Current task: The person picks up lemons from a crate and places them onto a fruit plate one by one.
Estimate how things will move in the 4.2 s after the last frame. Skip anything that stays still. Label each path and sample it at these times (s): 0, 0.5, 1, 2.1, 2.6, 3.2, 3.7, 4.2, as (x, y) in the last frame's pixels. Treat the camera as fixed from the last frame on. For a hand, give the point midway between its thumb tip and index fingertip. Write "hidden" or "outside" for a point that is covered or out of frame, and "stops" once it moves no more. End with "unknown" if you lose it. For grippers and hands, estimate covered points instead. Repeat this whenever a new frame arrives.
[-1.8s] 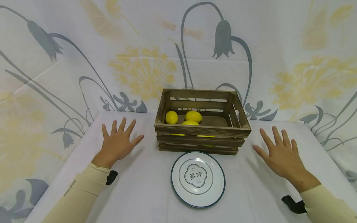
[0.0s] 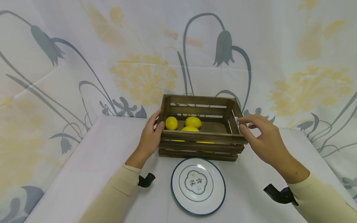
right hand: (240, 124) (229, 114) (216, 117) (208, 124) (205, 129) (209, 121) (205, 122) (203, 134)

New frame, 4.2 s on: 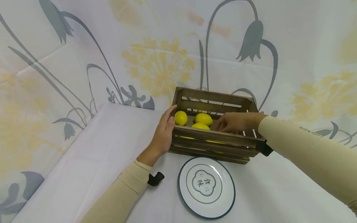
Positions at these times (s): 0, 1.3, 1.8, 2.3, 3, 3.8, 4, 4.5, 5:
yellow lemon: (216, 143) hidden hidden (214, 139) (218, 125) (223, 113) (224, 112) (225, 115) (225, 122)

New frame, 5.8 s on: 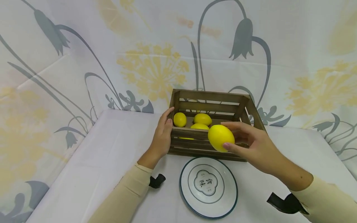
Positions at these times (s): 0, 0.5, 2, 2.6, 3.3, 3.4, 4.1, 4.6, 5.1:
yellow lemon: (221, 138) (215, 150) (209, 173) (210, 173) (209, 172) (208, 171) (207, 168) stops
right hand: (223, 136) (217, 148) (209, 168) (209, 167) (208, 166) (207, 166) (211, 160) (216, 158) (217, 135)

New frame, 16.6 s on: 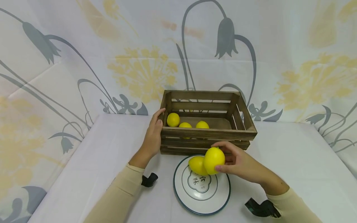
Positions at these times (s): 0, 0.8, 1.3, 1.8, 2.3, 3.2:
yellow lemon: (214, 160) (216, 164) (214, 166) (213, 167) stops
right hand: (214, 157) (216, 160) (214, 162) (212, 163) stops

